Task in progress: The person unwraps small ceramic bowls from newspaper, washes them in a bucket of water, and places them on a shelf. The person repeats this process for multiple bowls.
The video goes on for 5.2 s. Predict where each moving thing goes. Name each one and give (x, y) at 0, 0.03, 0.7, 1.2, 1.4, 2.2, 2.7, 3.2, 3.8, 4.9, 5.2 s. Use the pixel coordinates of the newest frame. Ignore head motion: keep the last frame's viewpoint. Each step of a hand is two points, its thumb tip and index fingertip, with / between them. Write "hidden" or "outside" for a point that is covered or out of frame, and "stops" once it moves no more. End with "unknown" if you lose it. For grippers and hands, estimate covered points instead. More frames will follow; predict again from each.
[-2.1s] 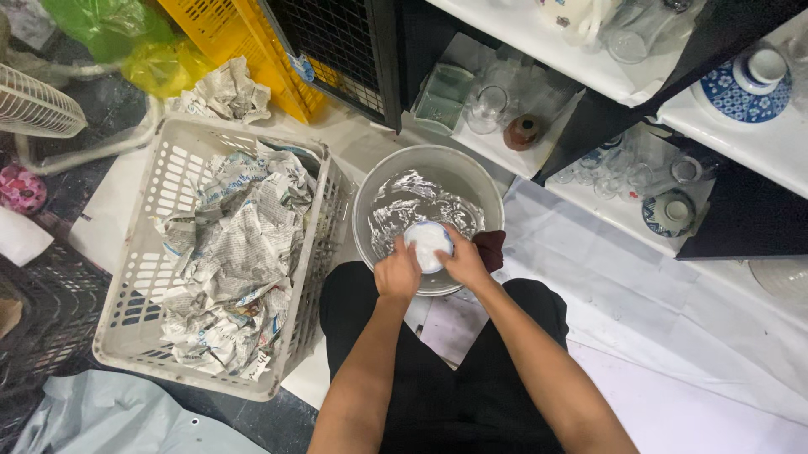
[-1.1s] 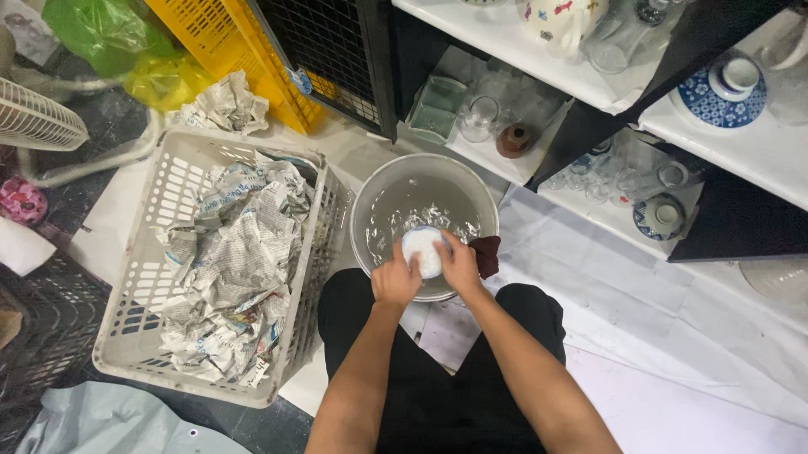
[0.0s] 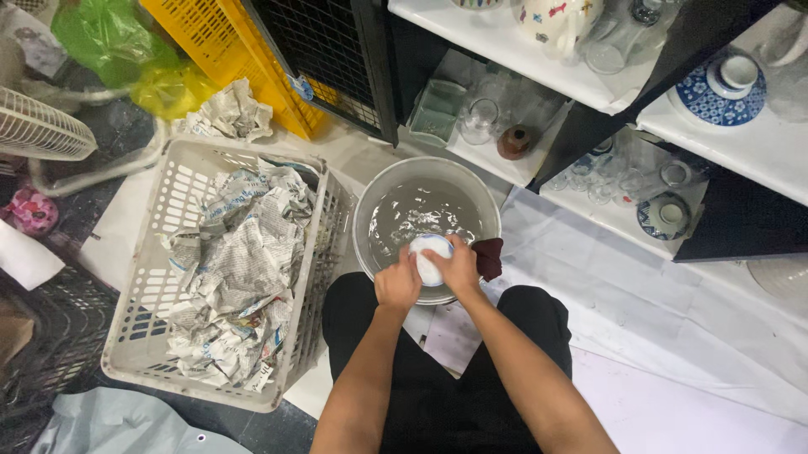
small blue-and-white ceramic bowl: (431, 259) (430, 258) (430, 253) (436, 252) (446, 253) (441, 258) (449, 266) (444, 266) (440, 278) (443, 280) (447, 276)
left hand: (415, 257)/(406, 245) (414, 257)/(406, 246) (412, 253)/(403, 252) (413, 254)/(411, 263) (424, 256)/(417, 254) (426, 250)/(426, 238) (439, 261)/(439, 250) (423, 254)/(423, 245) stops
right hand: (426, 250)/(441, 242) (427, 248)/(441, 242) (438, 251)/(447, 239) (447, 253)/(444, 249) (451, 254)/(450, 249) (456, 256)/(453, 244) (458, 267)/(460, 246) (458, 266)/(464, 253) (446, 287)/(451, 264) (465, 276)/(456, 265) (457, 288)/(461, 264)

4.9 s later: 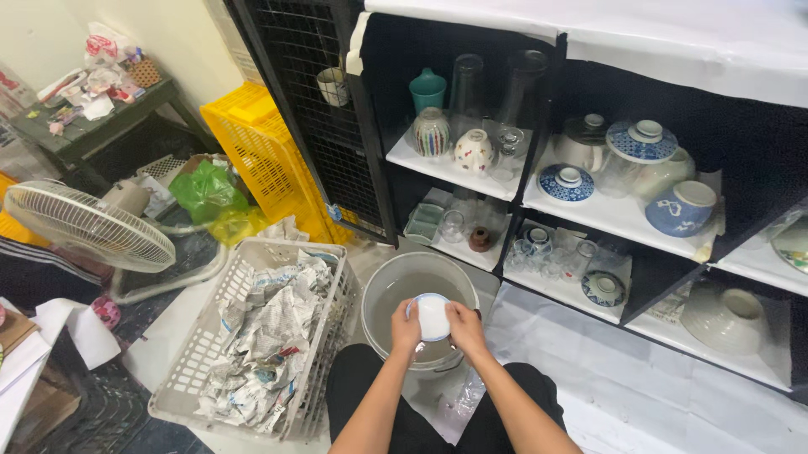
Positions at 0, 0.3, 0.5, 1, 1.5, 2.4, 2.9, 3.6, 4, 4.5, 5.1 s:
small blue-and-white ceramic bowl: (431, 317) (433, 313) (433, 310) (432, 311) (438, 310) (434, 315) (422, 303) (434, 291) (430, 292) (428, 295) (434, 303)
left hand: (414, 303)/(419, 300) (414, 301)/(419, 297) (414, 300)/(418, 294) (427, 309)/(421, 303) (436, 320)/(426, 303) (424, 305)/(421, 304) (408, 297)/(411, 294) (434, 297)/(421, 287) (427, 290)/(419, 287) (408, 295)/(419, 299) (417, 325)/(415, 329)
right hand: (444, 309)/(440, 305) (438, 317)/(443, 303) (438, 313)/(440, 310) (443, 303)/(440, 309) (444, 305)/(444, 303) (443, 303)/(441, 313) (429, 330)/(422, 315) (445, 293)/(445, 298) (445, 292)/(443, 295) (439, 295)/(436, 290) (443, 304)/(441, 301)

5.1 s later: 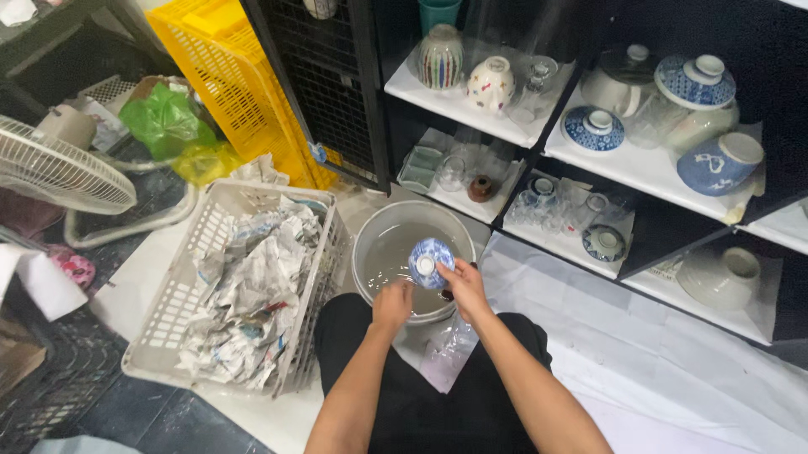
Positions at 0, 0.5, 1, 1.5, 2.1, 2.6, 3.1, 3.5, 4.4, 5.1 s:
small blue-and-white ceramic bowl: (431, 264) (426, 263) (413, 284) (406, 285) (430, 255) (437, 250) (415, 239) (411, 251) (423, 253) (442, 248)
left hand: (411, 285)/(408, 288) (415, 291)/(407, 297) (413, 292)/(403, 300) (413, 292)/(404, 299) (417, 294)/(406, 302) (396, 248)/(399, 253) (414, 239)/(405, 235) (403, 257)/(417, 237) (418, 251)/(420, 248) (415, 275)/(403, 265)
right hand: (440, 265)/(437, 261) (429, 267)/(432, 267) (415, 287)/(411, 284) (414, 283)/(413, 283) (430, 263)/(435, 262) (436, 252)/(441, 250) (419, 263)/(421, 250) (432, 262)/(443, 248) (429, 246)/(432, 247) (450, 249)/(453, 238)

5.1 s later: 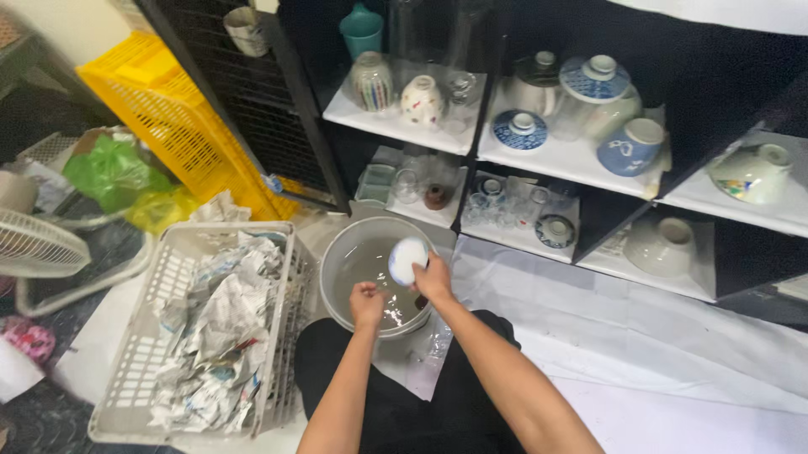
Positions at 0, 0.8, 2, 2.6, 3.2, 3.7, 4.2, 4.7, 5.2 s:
small blue-and-white ceramic bowl: (408, 261) (591, 227) outside outside hidden hidden hidden hidden hidden
left hand: (387, 291)/(375, 283) (539, 243)/(546, 242) (712, 261)/(707, 254) (712, 253)/(707, 237) (443, 258)/(437, 247) (323, 288)/(321, 273) (220, 274)/(201, 262) (251, 269)/(243, 266) (243, 267)/(226, 272)
right hand: (415, 261)/(417, 250) (607, 242)/(599, 228) outside outside (458, 257)/(466, 254) (355, 304)/(351, 279) (242, 318)/(238, 294) (240, 317)/(234, 295) (239, 321)/(232, 298)

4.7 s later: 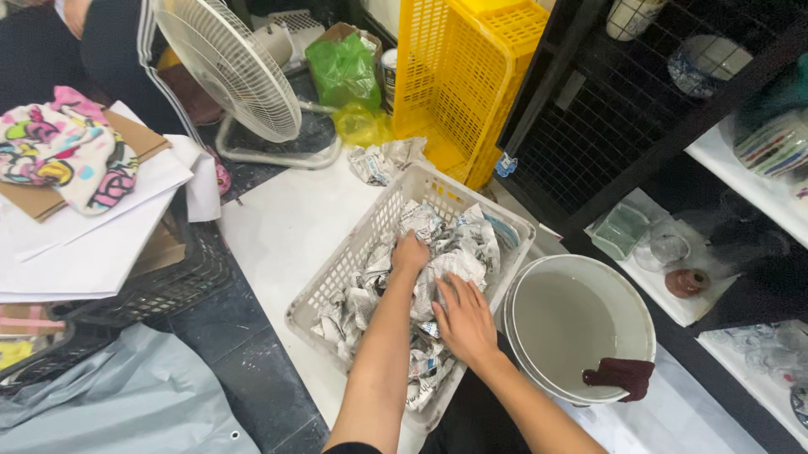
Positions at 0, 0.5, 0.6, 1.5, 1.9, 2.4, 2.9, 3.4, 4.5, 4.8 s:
crumpled newspaper wrapper with blue print: (420, 223) (420, 223) (422, 222) (428, 219) (405, 233) (524, 322) (608, 446) (594, 442) (583, 435) (585, 437)
left hand: (422, 241)/(412, 231) (414, 234)/(395, 227) (418, 234)/(400, 223) (421, 225)/(412, 221) (388, 239)/(374, 242) (508, 334)/(496, 315) (598, 435)/(596, 419) (602, 451)/(581, 421) (557, 433)/(543, 415) (561, 435)/(568, 427)
right hand: (435, 305)/(439, 278) (432, 308)/(434, 280) (432, 310)/(434, 280) (432, 311)/(436, 285) (443, 314)/(447, 288) (534, 329)/(535, 315) (621, 445)/(634, 418) (595, 450)/(605, 429) (615, 446)/(611, 429) (612, 447)/(606, 427)

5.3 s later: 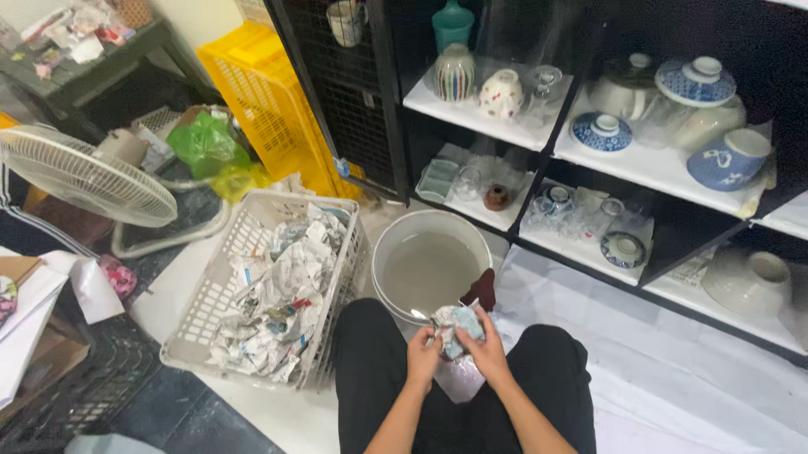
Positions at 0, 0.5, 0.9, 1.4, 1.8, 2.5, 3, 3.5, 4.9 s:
crumpled newspaper wrapper with blue print: (457, 328) (450, 328) (451, 320) (453, 318) (450, 316) (452, 305) (457, 286) (458, 283) (282, 261)
small white cup with metal rim: hidden hidden hidden hidden hidden hidden (451, 309) (446, 305) (480, 306)
left hand: (441, 334)/(441, 335) (435, 326)/(436, 332) (431, 320)/(435, 326) (432, 318)/(439, 317) (430, 319)/(438, 311) (433, 306)/(434, 309) (436, 306)/(438, 306) (433, 306)/(434, 309) (267, 294)/(264, 273)
right hand: (461, 330)/(472, 308) (468, 320)/(469, 319) (474, 313)/(466, 310) (475, 310)/(473, 312) (474, 311)/(473, 299) (468, 309)/(469, 281) (478, 272)/(478, 264) (482, 281)/(501, 268) (491, 304)/(479, 305)

